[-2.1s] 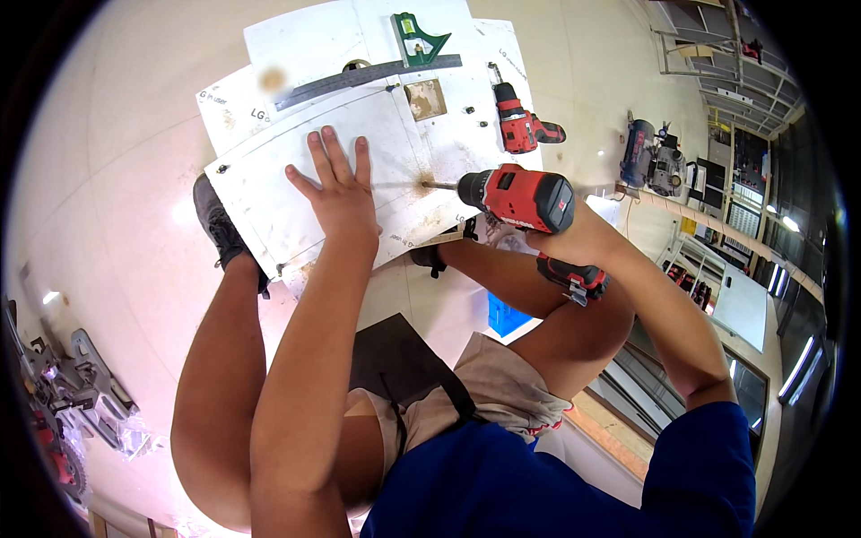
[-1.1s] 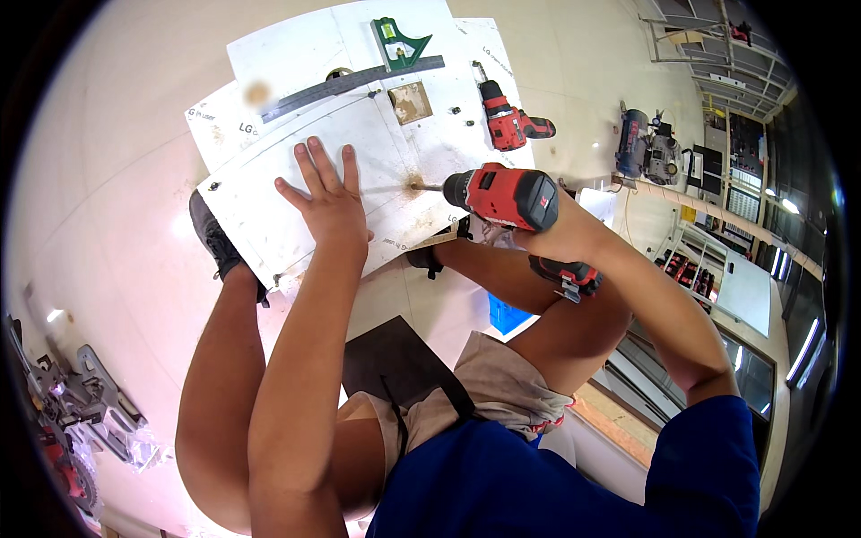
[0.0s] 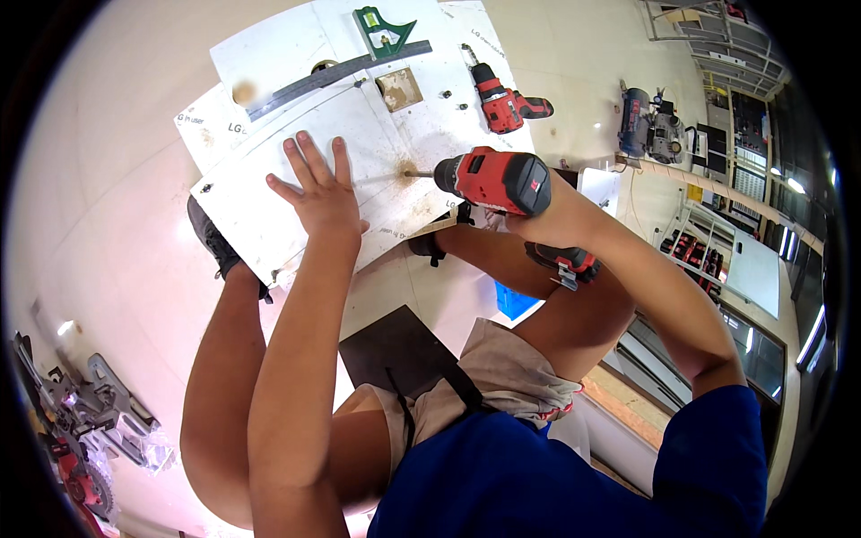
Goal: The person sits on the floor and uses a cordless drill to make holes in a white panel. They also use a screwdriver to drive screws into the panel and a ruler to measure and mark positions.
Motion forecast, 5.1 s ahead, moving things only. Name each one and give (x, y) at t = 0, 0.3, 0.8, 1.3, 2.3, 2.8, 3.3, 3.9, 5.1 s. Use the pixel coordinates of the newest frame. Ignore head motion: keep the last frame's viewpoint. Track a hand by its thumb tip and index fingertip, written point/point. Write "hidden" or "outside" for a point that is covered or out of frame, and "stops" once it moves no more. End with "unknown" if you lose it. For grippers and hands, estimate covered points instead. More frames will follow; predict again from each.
large red cordless drill: (495, 180) (495, 175) (494, 174) (495, 171) (493, 179) (512, 176) (540, 145) (594, 94) (401, 318)
right hand: (510, 214)/(488, 183) (513, 214)/(493, 185) (510, 211)/(491, 183) (509, 211)/(489, 180) (509, 215)/(491, 188) (519, 224)/(508, 202) (530, 184)/(535, 158) (562, 126)/(556, 101) (576, 273)/(576, 265)

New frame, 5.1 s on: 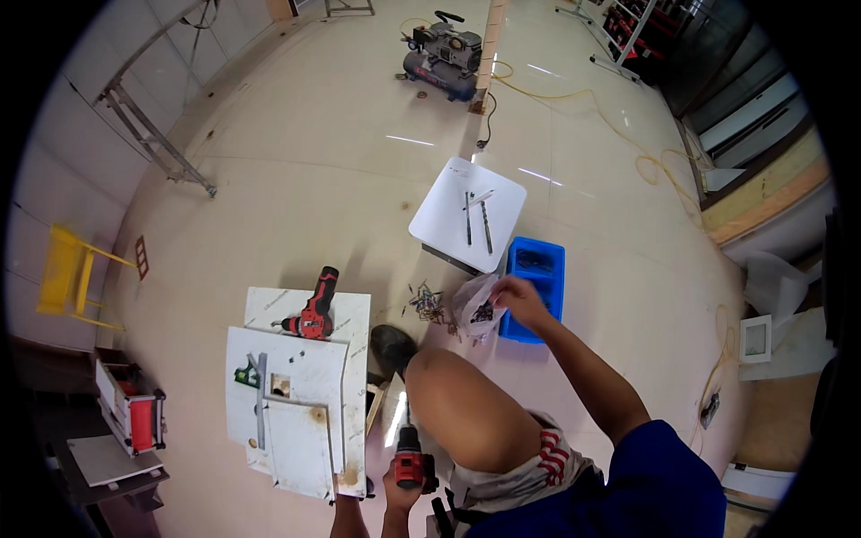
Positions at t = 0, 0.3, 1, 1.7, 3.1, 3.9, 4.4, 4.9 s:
large red cordless drill: (409, 465) (413, 465) (426, 452) (409, 478) (388, 461) stops
clear plastic bag: (476, 305) (474, 311) (514, 304) (484, 307) stops
metal connector screw: hidden hidden hidden hidden (367, 356) (371, 345) (374, 348) (383, 338)
left hand: (428, 475)/(409, 462) (432, 466)/(417, 456) (422, 456)/(412, 437) (397, 466)/(408, 462) (362, 363)/(356, 358) (367, 354)/(363, 343) (368, 359)/(367, 349) (372, 340)/(364, 336)
right hand: (497, 297)/(489, 294) (485, 312)/(485, 307) (499, 328)/(499, 323) (510, 310)/(511, 305) (374, 354)/(371, 347) (375, 343)/(374, 337) (376, 345)/(375, 343) (384, 337)/(383, 333)

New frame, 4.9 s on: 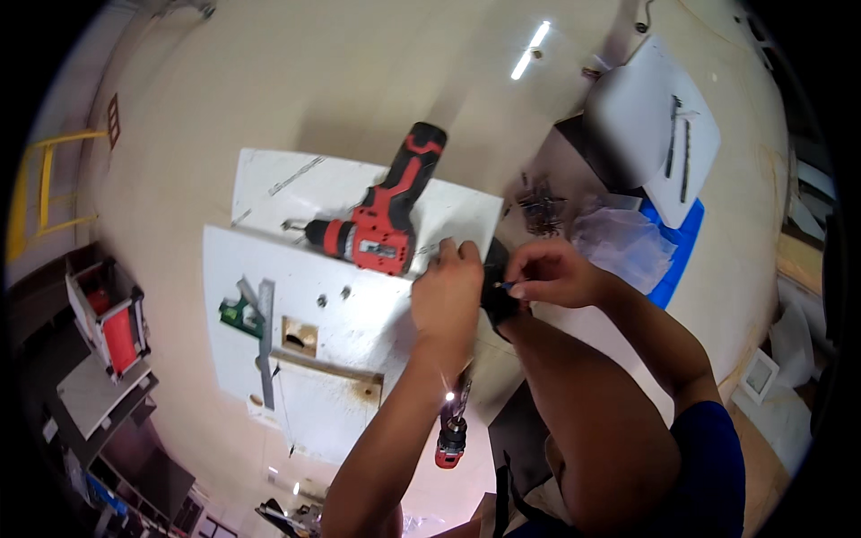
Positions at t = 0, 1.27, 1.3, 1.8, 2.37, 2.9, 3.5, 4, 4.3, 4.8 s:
small white panel: (326, 408) (326, 408) (326, 408) (326, 408) (326, 408) (326, 408) (326, 408) (326, 408) (328, 412) (287, 482)
metal connector screw: (506, 286) (366, 395) (366, 395) (368, 393) (366, 400) (369, 393) (365, 397) (365, 397) (367, 390) (377, 510)
left hand: (470, 270)/(459, 262) (368, 402)/(364, 399) (368, 402)/(364, 399) (372, 398)/(368, 397) (372, 407)/(361, 417) (366, 406)/(365, 410) (366, 411)/(351, 406) (338, 452)/(347, 449) (345, 437)/(352, 431) (264, 470)/(267, 470)
right hand: (516, 293)/(513, 283) (479, 328)/(473, 328) (479, 327)/(473, 327) (478, 325)/(471, 325) (483, 324)/(480, 323) (487, 321)/(482, 319) (490, 321)/(487, 319) (453, 339)/(448, 332) (406, 507)/(373, 497) (452, 528)/(444, 524)

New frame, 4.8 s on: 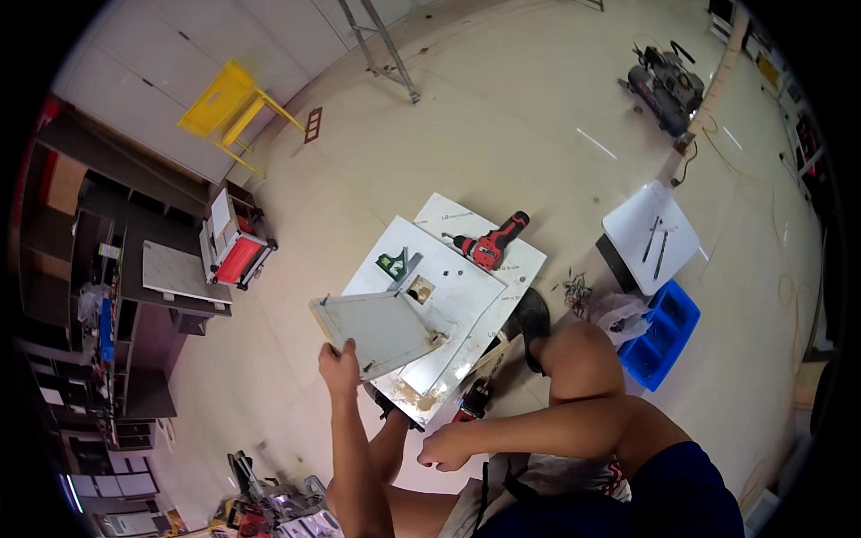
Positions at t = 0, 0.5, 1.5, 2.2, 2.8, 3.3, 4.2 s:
compact red cordless drill: (486, 250) (486, 250) (486, 250) (486, 250) (503, 248) (495, 279) (382, 384)
small white panel: (378, 332) (388, 332) (394, 358) stops
left hand: (350, 341)/(345, 349) (351, 340)/(338, 350) (365, 393)/(367, 397) (396, 385)/(389, 397) (359, 389)/(348, 383) (431, 374)/(423, 360) (402, 399)/(401, 391)
right hand: (441, 465)/(435, 462) (440, 438)/(435, 436) (483, 437)/(481, 433) (429, 317)/(427, 297) (526, 247)/(509, 224) (508, 298)/(507, 278) (475, 330)/(471, 328)

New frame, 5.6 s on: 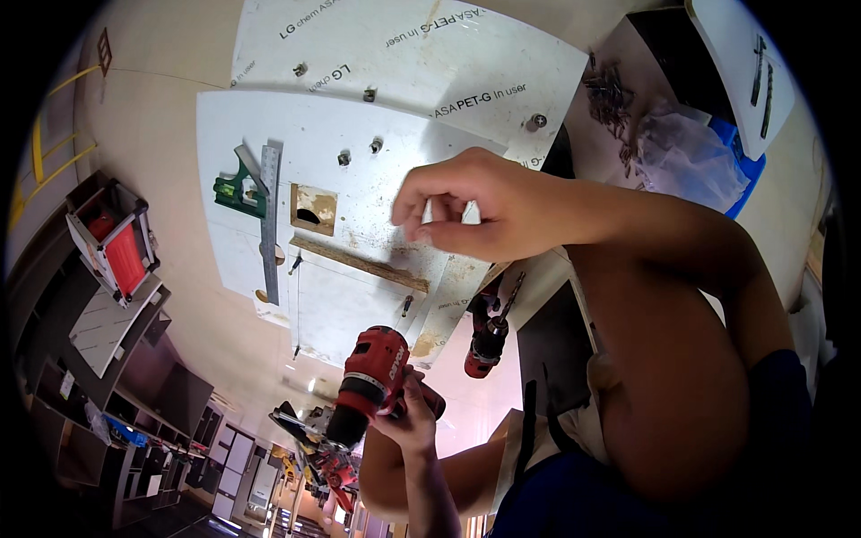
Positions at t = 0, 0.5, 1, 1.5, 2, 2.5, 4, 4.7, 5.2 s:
compact red cordless drill: (373, 377) (382, 372) (388, 377) (389, 368) (375, 393) (270, 354) (375, 420) (383, 433) (397, 436)
small white panel: (350, 308) (350, 308) (350, 308) (350, 308) (350, 308) hidden (343, 312) (327, 316) (327, 316)
left hand: (408, 375)/(385, 366) (426, 367)/(411, 364) (423, 366)/(422, 365) (421, 365)/(420, 364) (415, 384)/(391, 375) (343, 374)/(261, 381) (390, 437)/(379, 418) (437, 436)/(435, 410) (444, 431)/(438, 405)
right hand: (427, 240)/(410, 226) (451, 206)/(438, 211) (455, 209)/(442, 213) (454, 207)/(443, 214) (454, 211)/(441, 214) (317, 397)/(255, 333) (429, 315)/(389, 308) (439, 350)/(419, 335) (433, 352)/(419, 338)

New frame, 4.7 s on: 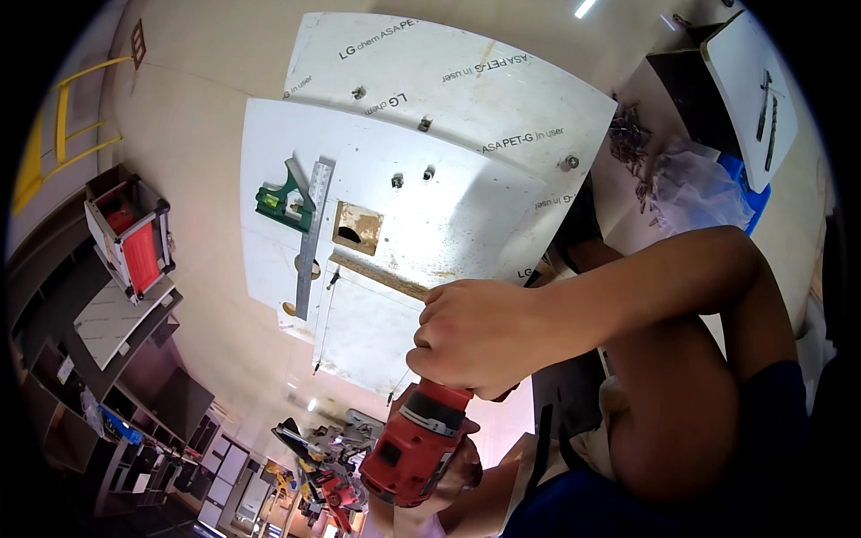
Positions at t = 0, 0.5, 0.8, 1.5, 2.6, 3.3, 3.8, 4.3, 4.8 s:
compact red cordless drill: (413, 447) (427, 450) (399, 452) (412, 436) (416, 433) (408, 433) stops
left hand: (469, 449)/(466, 425) (473, 445)/(468, 421) (425, 459)/(411, 439) (437, 455)/(426, 437) (438, 453)/(420, 439) (431, 456)/(406, 444) (421, 450)/(413, 436) (430, 447)/(425, 435) (433, 444)/(424, 429)
right hand: (473, 367)/(457, 353) (470, 368)/(458, 355) (439, 310)/(372, 294) (436, 319)/(398, 323) (428, 310)/(395, 319) (427, 311)/(393, 318) (426, 314)/(398, 318) (429, 312)/(399, 313) (432, 308)/(400, 313)

